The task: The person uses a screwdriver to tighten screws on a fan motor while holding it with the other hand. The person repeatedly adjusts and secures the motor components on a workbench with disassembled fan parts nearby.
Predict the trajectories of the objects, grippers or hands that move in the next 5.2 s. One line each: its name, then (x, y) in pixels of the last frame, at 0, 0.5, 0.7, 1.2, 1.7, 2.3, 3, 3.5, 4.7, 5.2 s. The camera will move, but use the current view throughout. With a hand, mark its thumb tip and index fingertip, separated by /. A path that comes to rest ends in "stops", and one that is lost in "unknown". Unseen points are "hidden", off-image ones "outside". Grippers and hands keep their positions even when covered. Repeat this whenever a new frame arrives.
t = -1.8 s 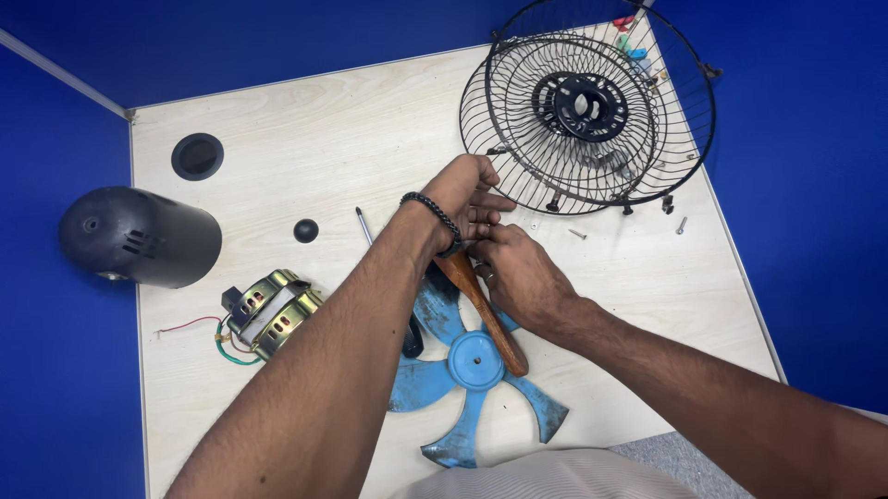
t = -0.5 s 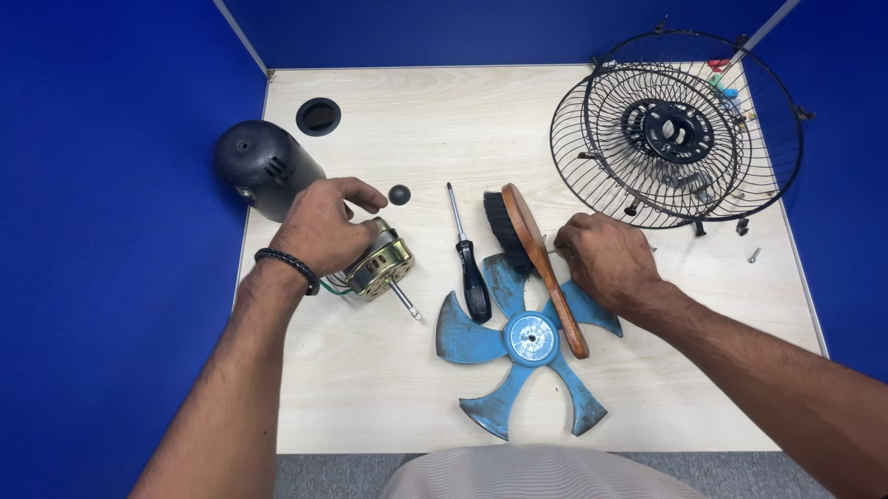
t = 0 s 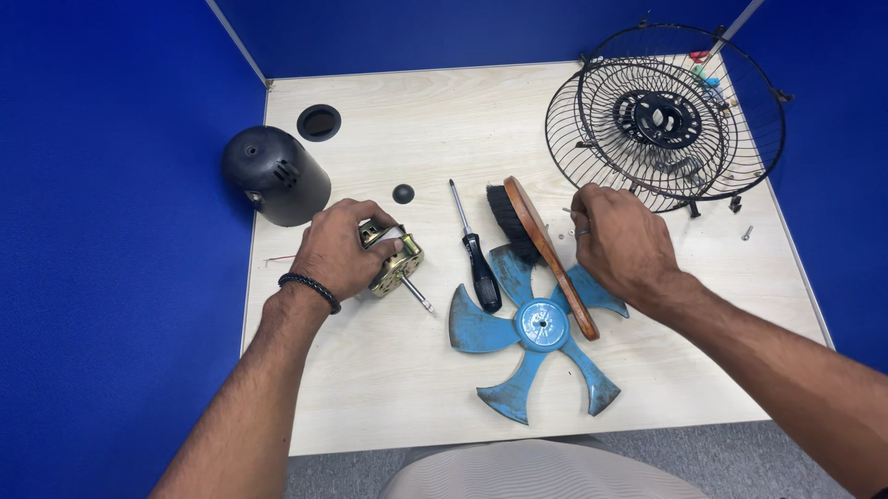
long silver screw: (568, 209) (503, 223) (477, 228) (409, 243) (409, 245) hidden hidden hidden hidden hidden
right hand: (585, 223)/(584, 215) (424, 255)/(427, 251) (423, 256)/(427, 248) (420, 257)/(419, 230) (415, 256)/(411, 239) (413, 249)/(418, 243) (581, 243)/(581, 228) (570, 241)/(576, 232) (419, 218)/(411, 217) (404, 221)/(409, 214)

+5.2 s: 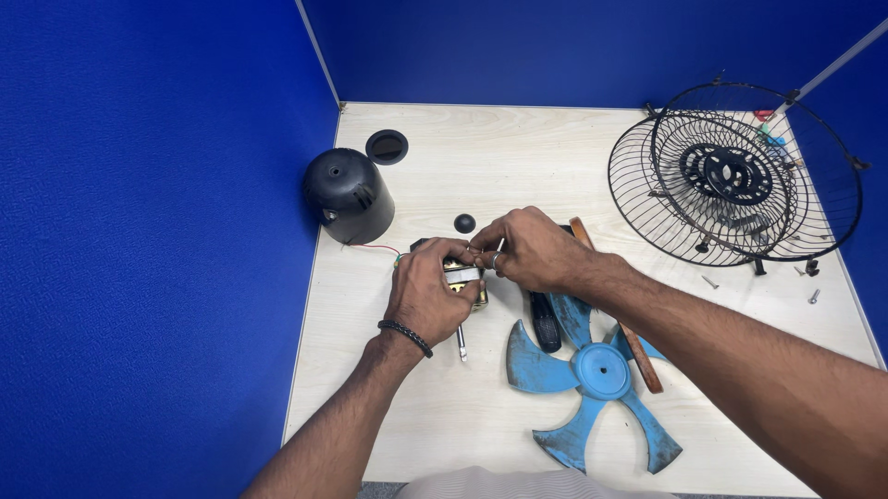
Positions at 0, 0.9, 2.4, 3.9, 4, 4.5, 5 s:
black-handled screwdriver: (538, 302) (538, 302) (556, 300) (556, 316) (559, 316) (562, 310) (567, 301)
left hand: (480, 290)/(471, 266) (477, 284)/(468, 259) (482, 275)/(463, 255) (474, 252)/(450, 246) stops
right hand: (479, 261)/(481, 253) (491, 278)/(483, 265) (539, 348)/(567, 318) (552, 337)/(556, 340) (551, 337)/(556, 340) (561, 338)/(566, 334) (564, 331)/(566, 316)

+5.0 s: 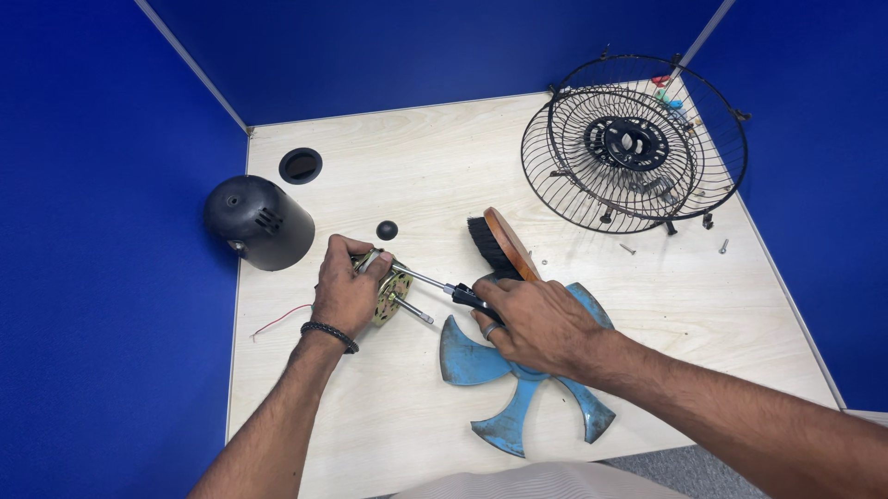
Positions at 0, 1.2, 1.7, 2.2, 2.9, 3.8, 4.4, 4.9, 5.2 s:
right hand: (481, 319)/(485, 304) (469, 304)/(472, 314) (473, 317)/(481, 300) (463, 321)/(480, 307) (461, 324)/(471, 332) (468, 325)/(477, 325) (458, 326)/(474, 332) (466, 296)/(467, 338) (458, 331)/(478, 332)

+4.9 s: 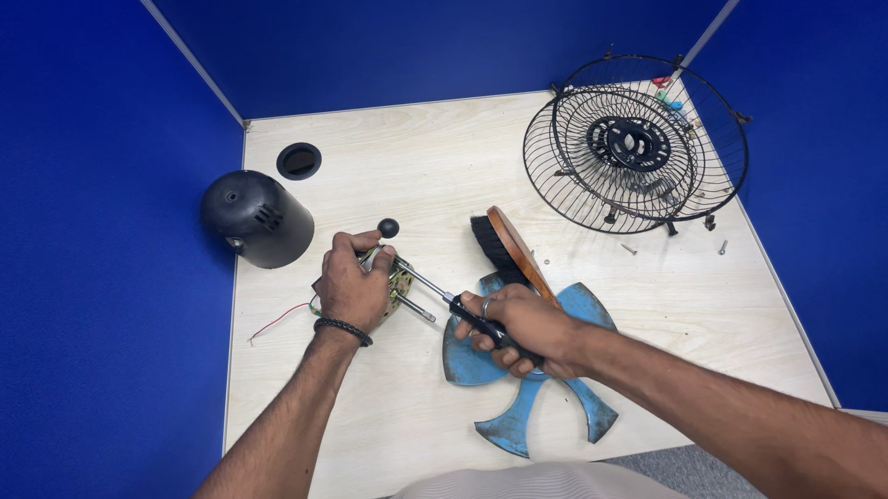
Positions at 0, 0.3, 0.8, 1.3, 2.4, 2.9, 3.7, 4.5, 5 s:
left hand: (387, 252)/(369, 247) (389, 250)/(372, 245) (388, 251)/(372, 244) (378, 248)/(379, 250) (384, 253)/(382, 249) (379, 248)/(374, 246) (368, 247)/(369, 249) (365, 247)/(363, 256) (386, 263)/(370, 255)
right hand: (466, 294)/(467, 336) (459, 330)/(478, 331) (470, 295)/(470, 334) (472, 309)/(484, 339) (477, 332)/(489, 340) (464, 324)/(475, 331) (477, 323)/(484, 303) (459, 302)/(470, 342) (466, 330)/(483, 320)

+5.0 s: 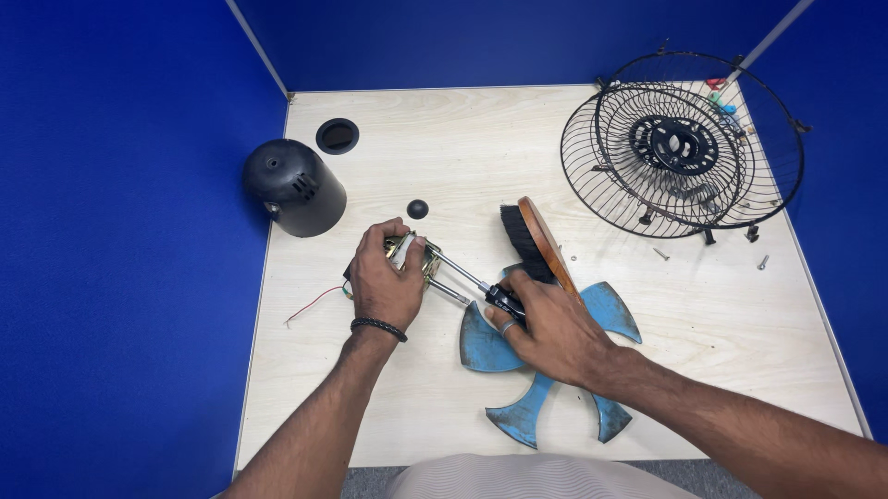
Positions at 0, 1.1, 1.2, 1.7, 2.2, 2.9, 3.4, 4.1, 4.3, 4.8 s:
right hand: (494, 314)/(511, 307) (494, 302)/(503, 313) (496, 298)/(495, 329) (490, 300)/(496, 321) (492, 308)/(499, 314) (500, 299)/(493, 321) (500, 296)/(492, 324) (486, 309)/(490, 308) (500, 297)/(497, 322) (499, 292)/(493, 326)

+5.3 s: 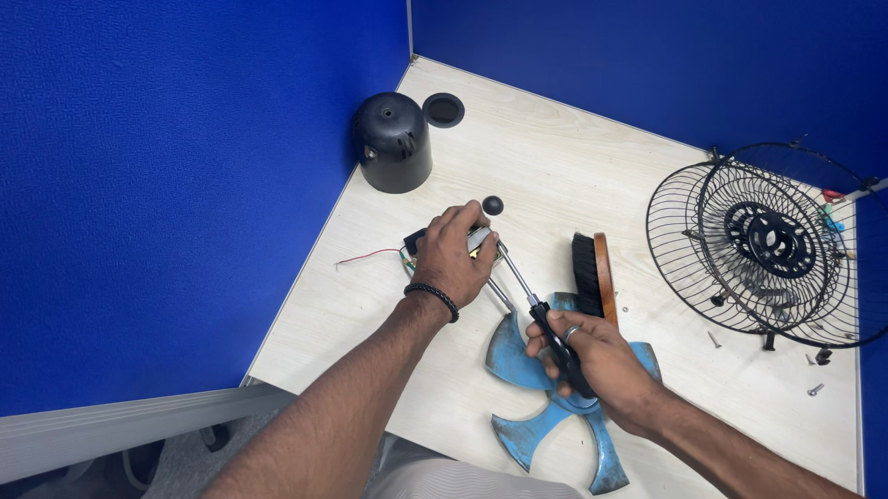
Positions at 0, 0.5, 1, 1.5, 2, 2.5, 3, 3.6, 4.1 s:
right hand: (554, 315)/(532, 340) (561, 309)/(539, 334) (547, 313)/(544, 328) (539, 324)/(544, 328) (546, 326)/(551, 327) (547, 313)/(544, 338) stops

